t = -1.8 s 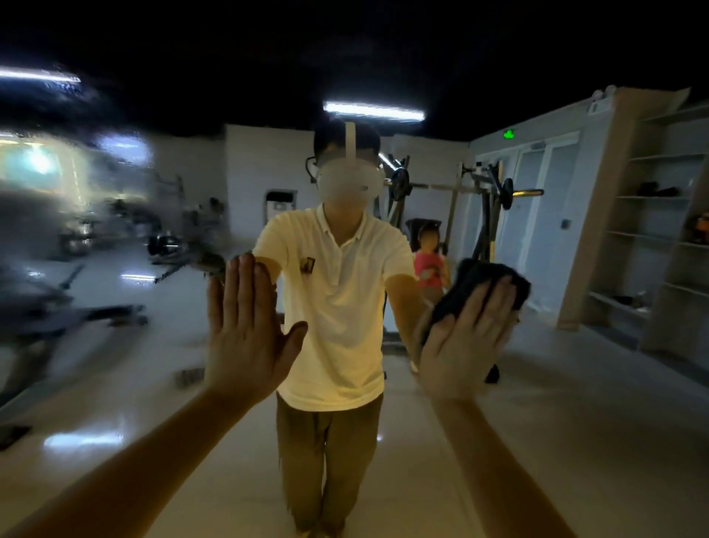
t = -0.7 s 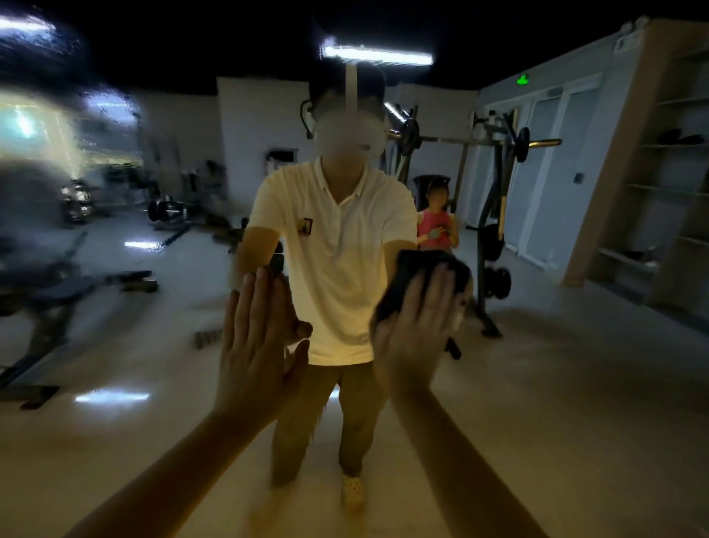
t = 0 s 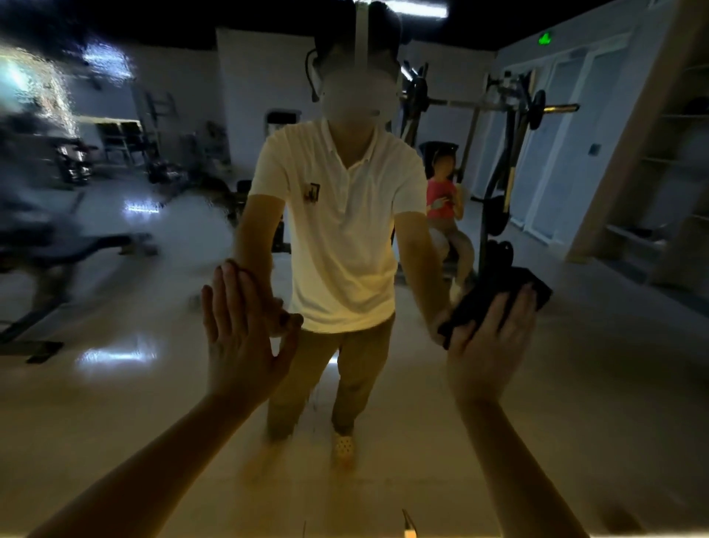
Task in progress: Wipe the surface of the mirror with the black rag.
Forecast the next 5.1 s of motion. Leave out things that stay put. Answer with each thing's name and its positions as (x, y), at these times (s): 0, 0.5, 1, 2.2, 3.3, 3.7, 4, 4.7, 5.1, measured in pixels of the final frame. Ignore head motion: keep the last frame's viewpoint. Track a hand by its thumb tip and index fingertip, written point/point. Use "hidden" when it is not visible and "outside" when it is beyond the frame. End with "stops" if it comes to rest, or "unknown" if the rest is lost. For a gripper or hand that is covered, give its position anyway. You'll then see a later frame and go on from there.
black rag: (496, 302) (287, 316) (471, 347) (412, 415) (243, 272) (403, 111) (264, 42) outside outside
left hand: (295, 321)/(240, 272) (251, 336)/(232, 284) (308, 359)/(253, 308) (311, 391)/(257, 342) (178, 287)/(134, 220) (194, 241)/(111, 156) (111, 213)/(80, 130) (19, 22)/outside (26, 30)/outside
right hand: (478, 314)/(507, 289) (273, 341)/(256, 312) (448, 370)/(473, 340) (397, 421)/(433, 411) (233, 305)/(217, 268) (364, 161)/(400, 97) (180, 57)/outside outside outside

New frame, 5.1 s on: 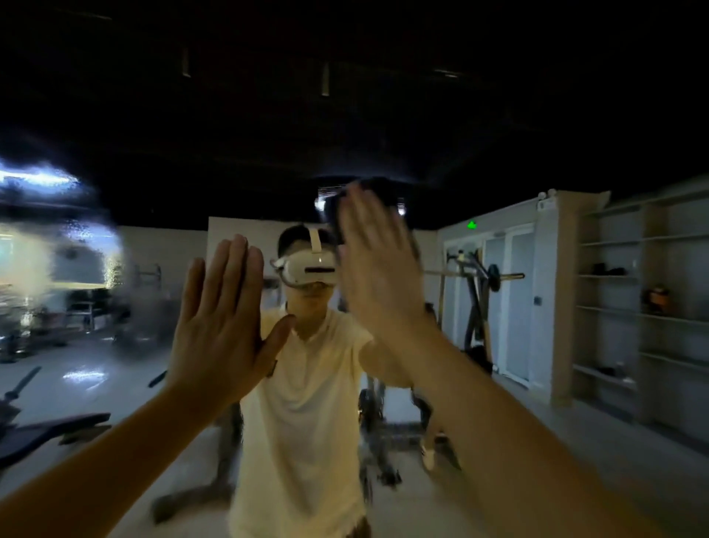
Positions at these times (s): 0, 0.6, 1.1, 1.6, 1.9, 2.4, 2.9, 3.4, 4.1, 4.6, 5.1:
black rag: (371, 225) (304, 229) (406, 279) (318, 323) (293, 368) (426, 369) (386, 379) (342, 411) (453, 485) outside outside
left hand: (288, 314)/(247, 250) (249, 309)/(233, 253) (239, 361)/(201, 303) (234, 358)/(202, 301) (217, 415)/(200, 355) (260, 424)/(220, 363) (254, 459)/(241, 398) (259, 463)/(246, 400) (265, 526)/(238, 459) outside/(209, 515) outside/(210, 527)
right hand: (344, 244)/(350, 197) (263, 249)/(279, 198) (383, 304)/(399, 260) (276, 345)/(299, 295) (278, 402)/(270, 355) (396, 379)/(432, 348) (368, 410)/(373, 358) (312, 434)/(334, 385) (431, 496)/(466, 471) outside/(311, 536) outside

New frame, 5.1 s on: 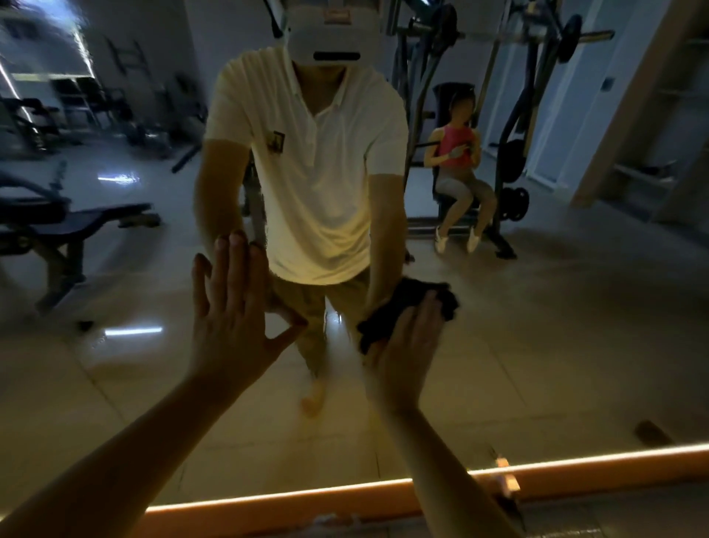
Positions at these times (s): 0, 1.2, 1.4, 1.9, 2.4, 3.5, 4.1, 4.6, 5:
black rag: (407, 310) (250, 250) (344, 142) outside outside outside outside outside (61, 147)
left hand: (308, 319)/(250, 246) (180, 320)/(144, 254) (162, 257)/(63, 167) outside outside outside (48, 74)/outside (27, 144)/outside (125, 181)/(45, 104)
right hand: (384, 323)/(411, 297) (241, 290)/(227, 247) (322, 171)/(333, 102) outside outside outside (187, 38)/outside (257, 94)/(230, 5) (252, 79)/(239, 14)

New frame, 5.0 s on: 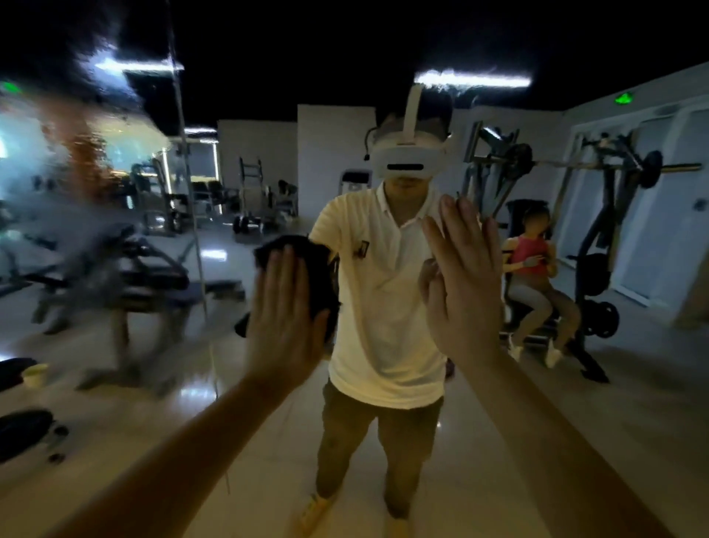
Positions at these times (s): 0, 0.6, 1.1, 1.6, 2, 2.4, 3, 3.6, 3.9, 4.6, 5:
black rag: (294, 281) (274, 301) (321, 324) (226, 337) (317, 364) (338, 385) (377, 422) (251, 444) (367, 422) (210, 173) (161, 11)
left hand: (322, 303)/(296, 256) (298, 326)/(283, 281) (354, 342)/(336, 295) (249, 349)/(216, 317) (351, 380)/(326, 342) (364, 406)/(358, 367) (407, 445)/(401, 405) (272, 441)/(232, 421) (386, 446)/(389, 409) (247, 188)/(212, 134) (197, 15)/outside
right hand: (440, 253)/(434, 212) (438, 266)/(439, 215) (430, 269)/(440, 216) (397, 287)/(406, 236) (396, 301)/(397, 247) (400, 299)/(395, 251) (402, 300)/(399, 253) (401, 298)/(397, 253) (395, 299)/(397, 252) (330, 219)/(330, 160) (276, 142)/(281, 92)

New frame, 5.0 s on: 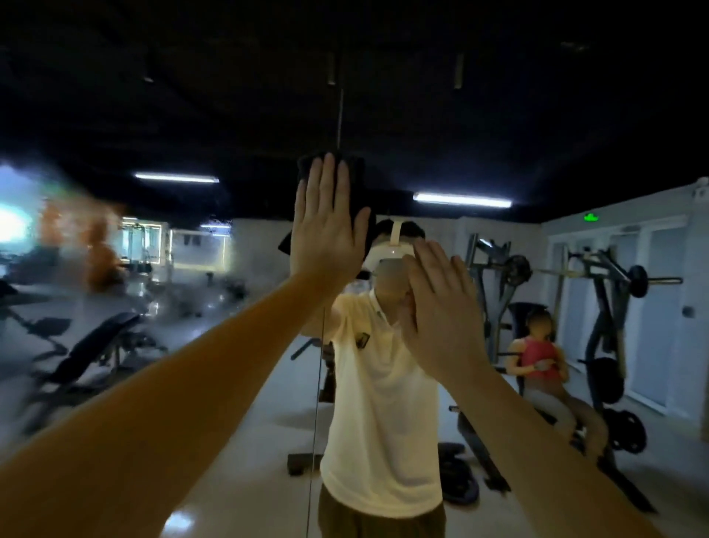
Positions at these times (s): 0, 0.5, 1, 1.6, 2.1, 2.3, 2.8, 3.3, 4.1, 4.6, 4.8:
black rag: (331, 202) (289, 413) (315, 360) (311, 297) (311, 221) (317, 193) (245, 211) (217, 206) (241, 260) (192, 298) (281, 305)
left hand: (360, 207)/(335, 169) (306, 430)/(313, 394) (311, 325)/(325, 310) (309, 262)/(311, 254) (285, 209)/(285, 220) (222, 191)/(216, 202) (170, 218)/(172, 198) (133, 229)/(137, 198) (149, 268)/(134, 223) (127, 311)/(110, 267) (140, 314)/(121, 270)
right hand: (409, 293)/(413, 256) (372, 358)/(375, 322) (337, 337)/(334, 329) (337, 242)/(338, 239) (309, 246)/(327, 190) (300, 206)/(332, 172) (239, 239)/(252, 194) (195, 217)/(215, 173) (224, 270)/(252, 232) (183, 319)/(187, 277) (267, 322)/(289, 281)

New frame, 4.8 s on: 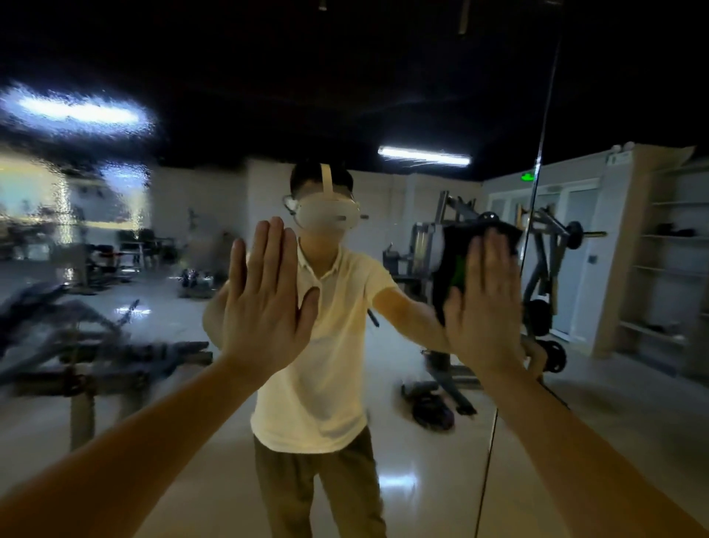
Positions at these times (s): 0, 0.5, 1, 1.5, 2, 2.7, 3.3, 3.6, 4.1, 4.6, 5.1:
black rag: (474, 266) (301, 319) (451, 334) (305, 370) (398, 412) (289, 438) (434, 434) (320, 438) (418, 477) (364, 493) (368, 509)
left hand: (313, 283)/(281, 231) (259, 292)/(248, 240) (274, 342)/(231, 293) (258, 341)/(230, 292) (264, 417)/(243, 368) (259, 419)/(245, 371) (262, 415)/(244, 370) (261, 416)/(244, 370) (287, 486)/(258, 423) (285, 489)/(258, 426) (264, 534)/(271, 469)
right hand: (456, 285)/(481, 240) (266, 348)/(275, 299) (437, 350)/(451, 306) (280, 387)/(296, 344) (387, 430)/(397, 386) (258, 467)/(278, 416) (438, 451)/(453, 411) (314, 455)/(327, 419) (428, 483)/(429, 455) (353, 511)/(367, 482) (362, 515)/(382, 489)

